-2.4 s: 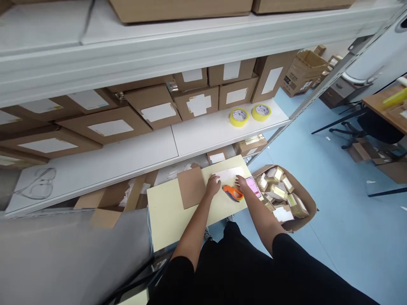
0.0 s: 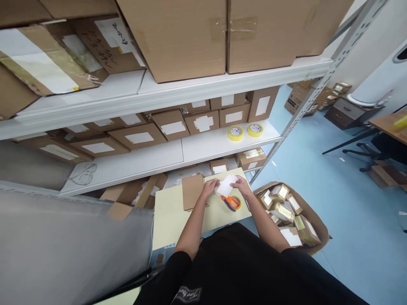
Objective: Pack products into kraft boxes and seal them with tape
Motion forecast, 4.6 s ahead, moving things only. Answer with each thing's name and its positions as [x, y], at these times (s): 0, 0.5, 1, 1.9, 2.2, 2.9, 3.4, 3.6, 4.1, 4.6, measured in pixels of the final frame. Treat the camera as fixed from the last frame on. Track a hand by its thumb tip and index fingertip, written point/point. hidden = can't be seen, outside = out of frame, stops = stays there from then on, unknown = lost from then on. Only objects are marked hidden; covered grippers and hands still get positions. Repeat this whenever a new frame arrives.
white adhesive label: [225, 186] [187, 190] [189, 189] [192, 188] [193, 188] [206, 197] [208, 196] stops
stack of white labels: [233, 180] [225, 186] stops
left hand: [219, 180]/[221, 181] [188, 196]/[189, 194] [191, 194]/[191, 192] [194, 194]/[194, 193] [195, 194]/[195, 193] [207, 197]/[208, 195] [210, 196]/[210, 194] [212, 197]/[212, 194] [210, 194]/[211, 193] [208, 193]/[211, 192]
right hand: [229, 185]/[231, 178] [200, 195]/[200, 194] [201, 196]/[203, 197] [205, 195]/[206, 196] [206, 195]/[207, 196] [206, 196]/[207, 198] [209, 195]/[209, 197] stops

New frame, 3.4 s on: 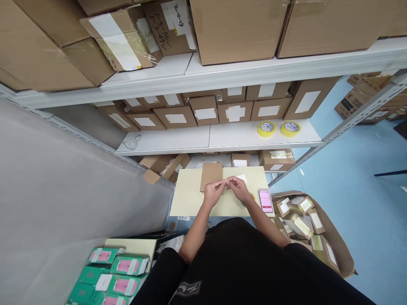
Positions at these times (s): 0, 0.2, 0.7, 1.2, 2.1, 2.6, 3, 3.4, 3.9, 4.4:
white adhesive label: [225, 183] [227, 182] [226, 182] [226, 181] [226, 180] [224, 179] [194, 169] [158, 175] [136, 185] [186, 173]
label backing paper: hidden hidden hidden hidden hidden hidden [225, 175] [185, 173] hidden hidden
left hand: [226, 183]/[227, 181] [229, 184]/[229, 181] [227, 181]/[228, 181] [226, 180]/[228, 179] [225, 180]/[227, 178] [224, 180]/[225, 182] [187, 170]/[190, 173] [151, 178]/[157, 180] [134, 190]/[138, 190] [183, 188]/[182, 184]
right hand: [227, 181]/[226, 183] [227, 182]/[227, 184] [227, 181]/[227, 183] [227, 179]/[227, 181] [228, 180]/[229, 182] [224, 182]/[228, 185] [229, 174]/[234, 177] [183, 174]/[188, 172] [153, 171]/[158, 174] unknown

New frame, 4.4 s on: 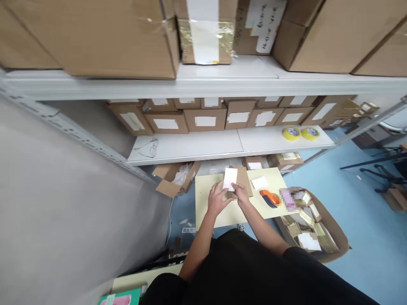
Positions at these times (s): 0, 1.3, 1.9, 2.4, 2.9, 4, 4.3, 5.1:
taped kraft box: [240, 182] [240, 182] [234, 181] [224, 182] [224, 183] [312, 210] [317, 214] [327, 222]
white adhesive label: [230, 179] [238, 180] [236, 179] [219, 184] hidden hidden hidden hidden
left hand: [231, 195]/[227, 191] [238, 185]/[233, 186] [238, 183]/[234, 177] unknown

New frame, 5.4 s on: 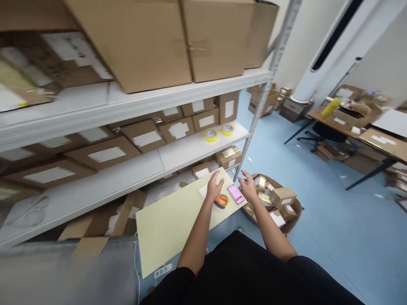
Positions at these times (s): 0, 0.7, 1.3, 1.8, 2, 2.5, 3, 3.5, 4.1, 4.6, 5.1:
orange and blue tape dispenser: [221, 201] [218, 202] [221, 202] [217, 192] [216, 192] [206, 190] [194, 190] [174, 197] [172, 191] [188, 167] [191, 147]
left hand: [223, 178]/[221, 170] [194, 207]/[193, 199] [210, 230]/[207, 225] [205, 214]/[205, 210] [195, 204]/[195, 200] [192, 200]/[195, 192] [180, 200]/[186, 199] [153, 203]/[159, 206] [142, 197]/[151, 197] [171, 183]/[160, 172] [157, 202]/[147, 192]
right hand: [239, 177]/[240, 170] [217, 195]/[216, 189] [217, 206]/[219, 202] [219, 201]/[218, 195] [217, 202]/[218, 197] [208, 201]/[210, 194] [197, 201]/[200, 192] [179, 208]/[183, 196] [180, 197]/[181, 187] [193, 175]/[192, 168] [192, 149]/[191, 147]

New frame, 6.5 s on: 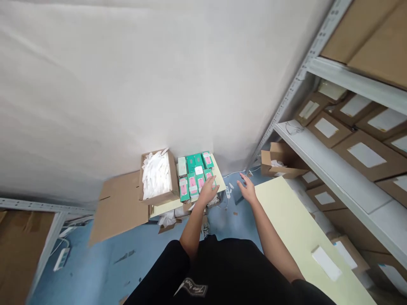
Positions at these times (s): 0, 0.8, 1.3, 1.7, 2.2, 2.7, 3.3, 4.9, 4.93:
green and pink product box: [209, 177] [209, 177] [212, 180] [212, 178] [213, 172] [231, 174] [298, 211] [287, 215] [287, 216]
left hand: [218, 185]/[217, 176] [211, 183]/[208, 179] [212, 181]/[209, 176] [214, 186]/[209, 177] [210, 178]/[209, 169] [228, 181]/[227, 171] [291, 215]/[294, 203] [281, 217]/[288, 207] [281, 217]/[287, 207]
right hand: [238, 180]/[238, 173] [217, 174]/[218, 170] [213, 179]/[212, 176] [214, 181]/[215, 176] [214, 177]/[218, 168] [232, 181]/[237, 171] [298, 220]/[305, 210] [284, 216]/[295, 219] [285, 217]/[296, 220]

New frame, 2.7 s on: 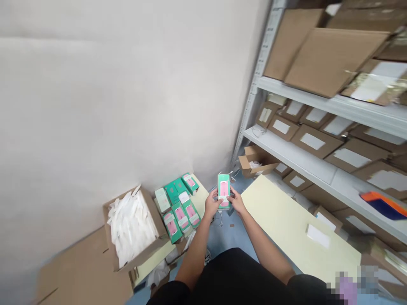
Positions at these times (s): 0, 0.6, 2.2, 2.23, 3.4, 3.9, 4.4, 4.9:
green and pink product box: [224, 191] [290, 203] [282, 210] [282, 210] [286, 215] [288, 217] [286, 219] [278, 206]
light green bottle: hidden hidden hidden hidden hidden hidden [289, 219] [279, 206]
left hand: [223, 199]/[218, 189] [287, 209]/[285, 198] [278, 214]/[279, 202] [278, 214]/[279, 202] [284, 206]/[287, 201] [283, 213]/[290, 209] [282, 222]/[291, 214] [273, 208]/[280, 202]
right hand: [227, 198]/[228, 186] [293, 212]/[295, 200] [281, 212]/[288, 210] [281, 212]/[290, 211] [292, 219]/[296, 218] [293, 224]/[299, 220] [287, 221]/[291, 222] [275, 207]/[279, 204]

